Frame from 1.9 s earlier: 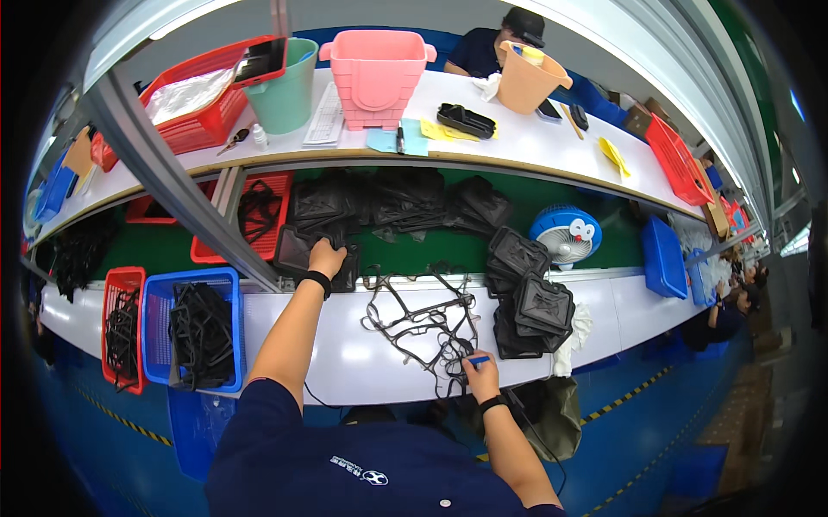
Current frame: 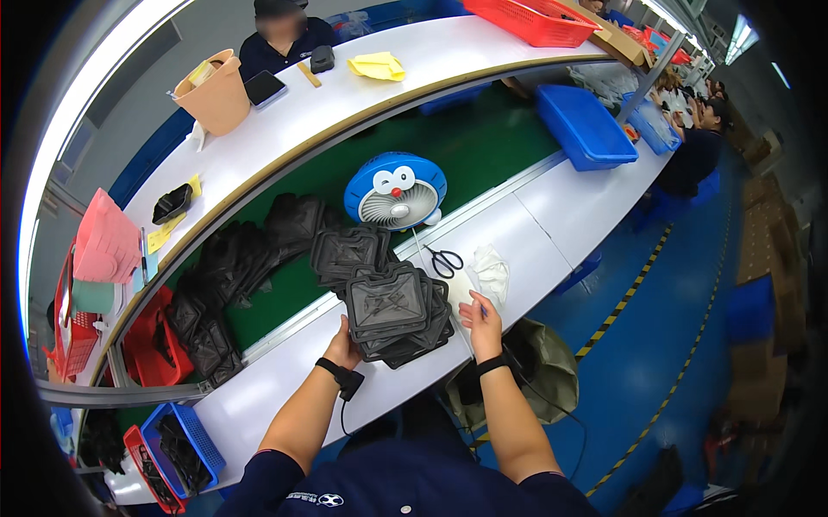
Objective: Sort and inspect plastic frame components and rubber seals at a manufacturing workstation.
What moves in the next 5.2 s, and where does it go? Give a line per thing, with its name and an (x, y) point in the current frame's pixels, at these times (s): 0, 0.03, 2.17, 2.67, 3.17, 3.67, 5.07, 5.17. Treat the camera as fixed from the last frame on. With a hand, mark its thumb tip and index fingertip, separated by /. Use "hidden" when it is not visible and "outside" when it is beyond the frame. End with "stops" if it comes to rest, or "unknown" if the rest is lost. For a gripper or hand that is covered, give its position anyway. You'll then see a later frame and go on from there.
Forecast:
blue trimming knife: (481, 310) (479, 304) (286, 302) (423, 255) (405, 280) hidden hidden hidden
large stack of black mesh panels: (395, 311) (395, 311) (230, 314) (237, 316) stops
stack of black mesh panels: (351, 255) (351, 255) (351, 255) (371, 261) (357, 279) (234, 369) (186, 346) (186, 346)
left hand: (344, 315)/(366, 321) (349, 312)/(372, 316) (262, 334)/(245, 315) (332, 300)/(311, 286) (342, 280)/(343, 278) (224, 387)/(218, 366) (245, 395)/(240, 379) (282, 397)/(282, 384)
right hand: (473, 306)/(471, 302) (469, 297)/(468, 292) (267, 312)/(294, 278) (410, 249)/(421, 252) (393, 279)/(396, 273) (269, 352)/(264, 336) (319, 222)/(347, 221) (327, 221)/(353, 223)

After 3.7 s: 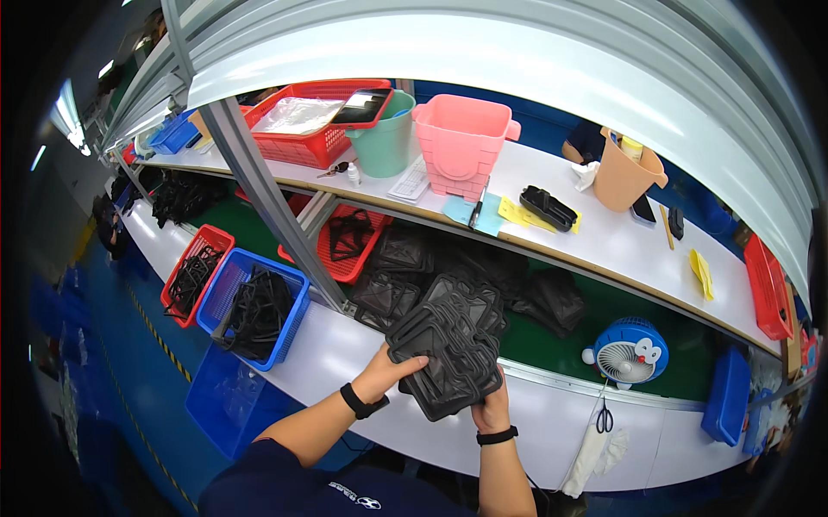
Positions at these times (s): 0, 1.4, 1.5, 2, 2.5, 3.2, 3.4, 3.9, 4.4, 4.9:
blue trimming knife: hidden hidden hidden hidden hidden (652, 350) (640, 340) (654, 403) outside outside
stack of black mesh panels: (444, 355) (388, 276) stops
small stack of black mesh panels: (550, 300) (545, 302) (545, 304) (550, 313) (528, 343) stops
left hand: (426, 362)/(426, 336) (397, 364)/(410, 352) (422, 396)/(432, 388) (457, 389)/(467, 384) (449, 413)/(459, 408) (401, 457)/(406, 457) (393, 470)/(399, 464) (365, 476)/(358, 476) (296, 412)/(299, 414) (335, 389)/(336, 395)
right hand: (483, 373)/(482, 355) (557, 309)/(567, 325) (561, 314)/(568, 330) (552, 330)/(562, 337) (518, 361)/(528, 374) (653, 348)/(668, 339) (640, 339)/(656, 330) (662, 389)/(661, 389) outside outside

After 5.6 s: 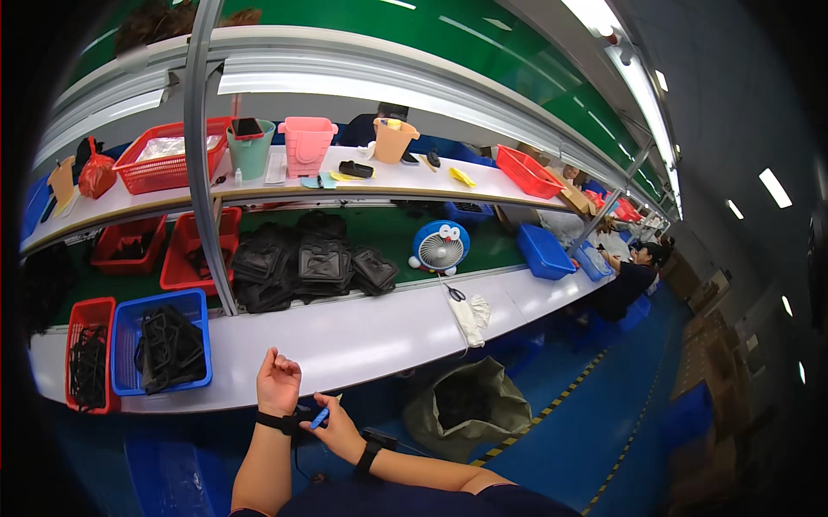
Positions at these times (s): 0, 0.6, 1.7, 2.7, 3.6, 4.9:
blue trimming knife: (322, 415) (313, 433) hidden hidden hidden (409, 406)
blue plastic stool: hidden hidden hidden hidden (346, 448) (347, 423)
left hand: (269, 350)/(274, 352) (287, 357)/(296, 363) (310, 443)/(295, 431) (260, 400)/(251, 385) (252, 400)/(244, 382) (252, 396)/(247, 379)
right hand: (303, 424)/(318, 395) (298, 438)/(301, 420) (384, 411)/(387, 414) (362, 462)/(362, 466) (356, 421)/(355, 412) (405, 411)/(401, 413)

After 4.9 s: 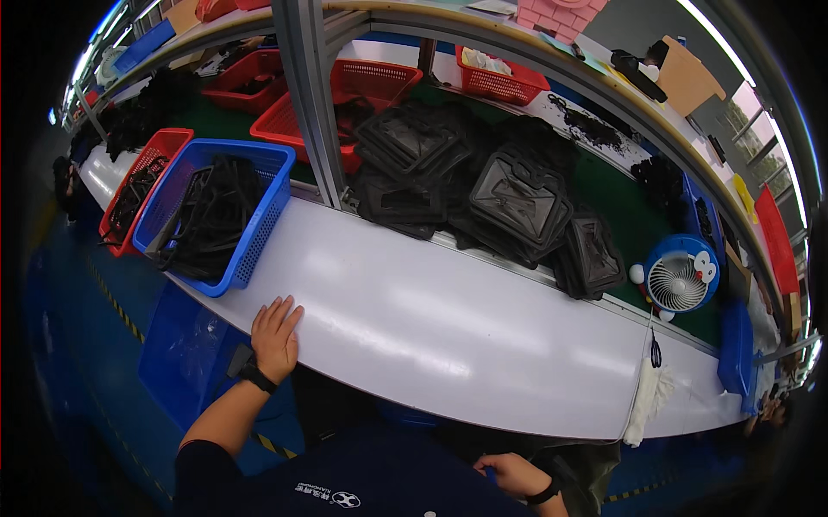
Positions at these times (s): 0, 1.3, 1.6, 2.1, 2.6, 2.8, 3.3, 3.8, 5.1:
blue trimming knife: (490, 474) (554, 352) stops
folded white cloth: (642, 402) (642, 402) (642, 402) (642, 402) (640, 381) (641, 382) (639, 403) stops
right hand: (481, 474)/(475, 471) (506, 379)/(540, 369) (499, 391)/(521, 376) (504, 397)/(528, 382) (633, 381)/(648, 382) (634, 387)/(640, 389) (614, 369)/(624, 358) (439, 369)/(473, 336) (326, 314)/(332, 272)

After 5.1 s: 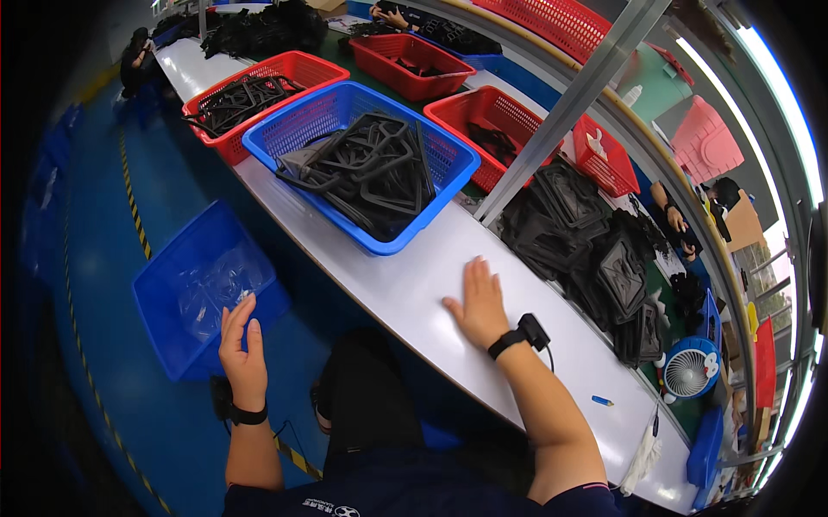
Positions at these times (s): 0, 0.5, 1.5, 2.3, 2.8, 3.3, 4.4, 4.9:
large bundle of black rubber frames: (366, 172) (366, 172) (366, 172) (390, 198) (372, 205) (375, 209) (393, 168) (518, 118)
left hand: (261, 317)/(261, 297) (365, 285)/(360, 254) (317, 202)/(295, 188) (390, 191)/(350, 156) (382, 173)/(354, 181) (359, 171)/(358, 199) (384, 119)/(400, 130) (545, 54)/(535, 73)
right hand: (447, 313)/(468, 278) (394, 338)/(396, 298) (419, 263)/(440, 230) (446, 158)/(445, 172) (412, 161)/(409, 186) (405, 176)/(408, 186) (420, 132)/(426, 120) (590, 99)/(560, 69)

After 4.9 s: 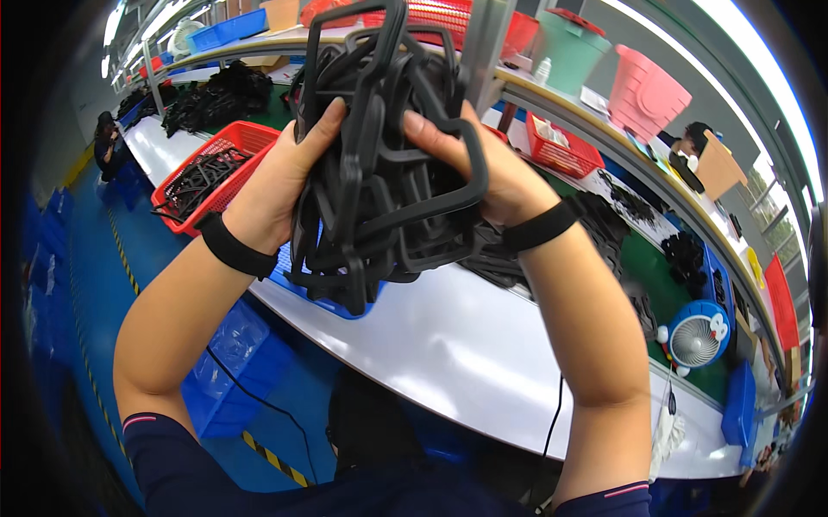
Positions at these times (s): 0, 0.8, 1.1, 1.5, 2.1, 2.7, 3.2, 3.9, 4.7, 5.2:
large bundle of black rubber frames: (384, 155) (533, 315) (547, 309) (550, 322) (547, 317) (550, 332) stops
small bunch of black rubber frames: hidden (340, 243) (340, 243) (340, 243) (334, 247) (343, 254) (332, 261) (591, 270) (574, 299) (574, 299)
blue perforated plastic basket: (330, 287) (330, 287) (330, 287) (330, 287) (330, 287) (330, 287) (330, 287) (330, 287) (330, 287) (268, 263)
left hand: (346, 100)/(373, 110) (528, 324)/(483, 321) (557, 317)/(503, 315) (540, 363)/(511, 323) (338, 264)/(330, 256) (335, 268)/(335, 222) (323, 251)/(338, 223) (595, 238)/(626, 216) (409, 309)/(421, 264) (277, 337)/(267, 330)
right hand: (408, 119)/(404, 91) (566, 330)/(584, 281) (584, 328)/(611, 287) (579, 348)/(591, 316) (583, 345)/(626, 305) (586, 415)/(634, 394) (584, 418)/(619, 404) (572, 430)/(606, 413) (594, 409)/(595, 399) (594, 406)/(599, 401)

